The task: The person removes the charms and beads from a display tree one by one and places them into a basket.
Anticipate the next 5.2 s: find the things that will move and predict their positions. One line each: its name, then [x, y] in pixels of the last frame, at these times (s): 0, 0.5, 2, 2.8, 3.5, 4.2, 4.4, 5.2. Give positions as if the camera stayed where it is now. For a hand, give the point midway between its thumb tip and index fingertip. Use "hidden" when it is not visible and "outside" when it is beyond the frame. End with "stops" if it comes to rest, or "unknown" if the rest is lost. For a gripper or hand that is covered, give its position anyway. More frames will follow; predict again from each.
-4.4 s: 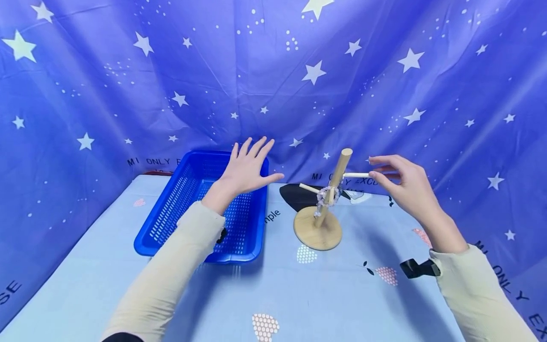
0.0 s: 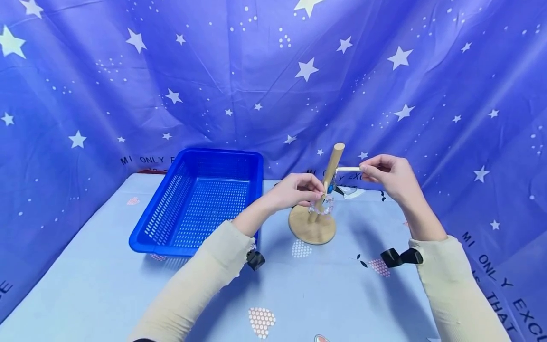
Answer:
pale pink bead bracelet: [322, 203] [316, 202] [285, 174] [272, 167] [262, 165] [254, 165] [252, 166] [246, 168]
left hand: [327, 195] [325, 192] [291, 161] [276, 154] [266, 152] [257, 153] [255, 154] [248, 157]

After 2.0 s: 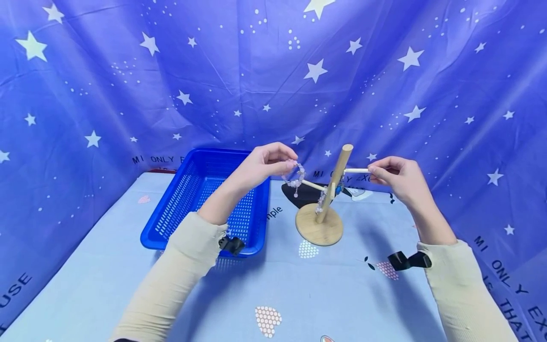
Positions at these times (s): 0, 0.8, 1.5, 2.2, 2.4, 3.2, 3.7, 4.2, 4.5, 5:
pale pink bead bracelet: [293, 175] [280, 167] [271, 166] [263, 165] [261, 166] [254, 168] [251, 169] [248, 170] [244, 168] [245, 175]
left hand: [299, 162] [284, 155] [275, 153] [265, 154] [263, 155] [256, 157] [254, 160] [250, 161] [246, 160] [247, 167]

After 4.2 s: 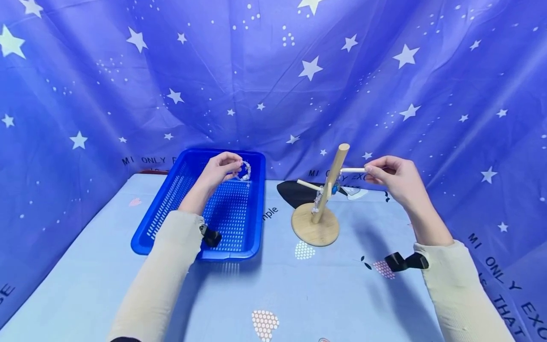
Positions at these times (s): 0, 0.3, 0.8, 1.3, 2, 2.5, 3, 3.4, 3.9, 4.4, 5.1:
pale pink bead bracelet: [243, 171] [239, 169] [239, 176] [240, 188] [234, 193] stops
left hand: [245, 161] [240, 160] [241, 167] [243, 178] [235, 186] [233, 173] [239, 165] [242, 161] [248, 157] [270, 157] [312, 161]

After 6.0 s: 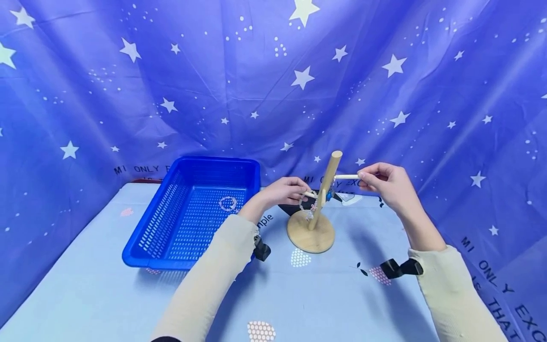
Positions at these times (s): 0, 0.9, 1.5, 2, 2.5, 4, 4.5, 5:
pale lilac bead bracelet: [307, 203] [297, 195] [271, 178] [243, 167] [222, 180] [206, 200] stops
left hand: [312, 191] [298, 184] [271, 165] [239, 156] [223, 169] [213, 178] [241, 167] [260, 164]

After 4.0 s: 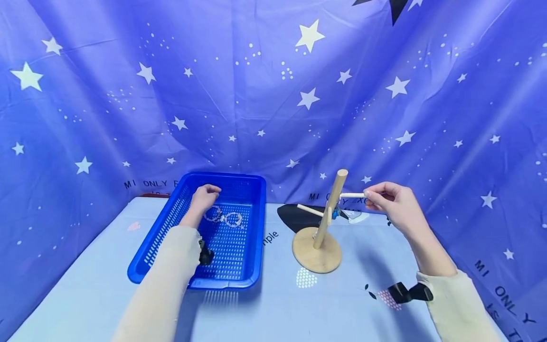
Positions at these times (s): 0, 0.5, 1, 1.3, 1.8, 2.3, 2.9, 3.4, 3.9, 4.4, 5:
wooden display tree: [326, 223] [326, 223] [326, 223] [326, 223] [325, 222] [323, 223] [315, 225] stops
blue bell keyring charm: [335, 215] [335, 215] [335, 215] [335, 215] [335, 215] [335, 215] [335, 215] [317, 223] [313, 226] [300, 227] [266, 211]
left hand: [220, 192] [247, 182] [266, 179] [273, 179] [288, 184] [297, 187] [318, 200] [321, 202] [317, 201] [308, 202] [273, 191]
right hand: [371, 193] [372, 191] [371, 190] [356, 173] [345, 172] [340, 171] [332, 178] stops

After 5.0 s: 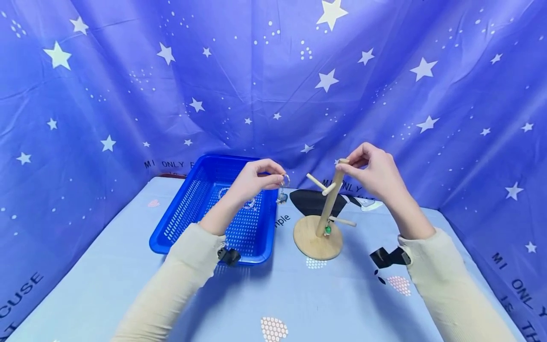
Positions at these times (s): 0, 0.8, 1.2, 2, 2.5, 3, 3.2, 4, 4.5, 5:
blue bell keyring charm: [283, 192] [256, 190] [255, 205] [252, 220] stops
green bell keyring charm: [328, 230] [328, 230] [328, 230] [328, 230] [328, 230] [328, 230] [328, 230] [313, 234] [300, 235] [268, 208]
left hand: [288, 175] [261, 178] [259, 196] [254, 207] [268, 194] [303, 200] [319, 206] [322, 221] [311, 220] [277, 192]
right hand: [347, 163] [346, 163] [345, 163] [345, 163] [344, 164] [349, 162] [350, 164] [352, 166] [364, 162] [392, 173]

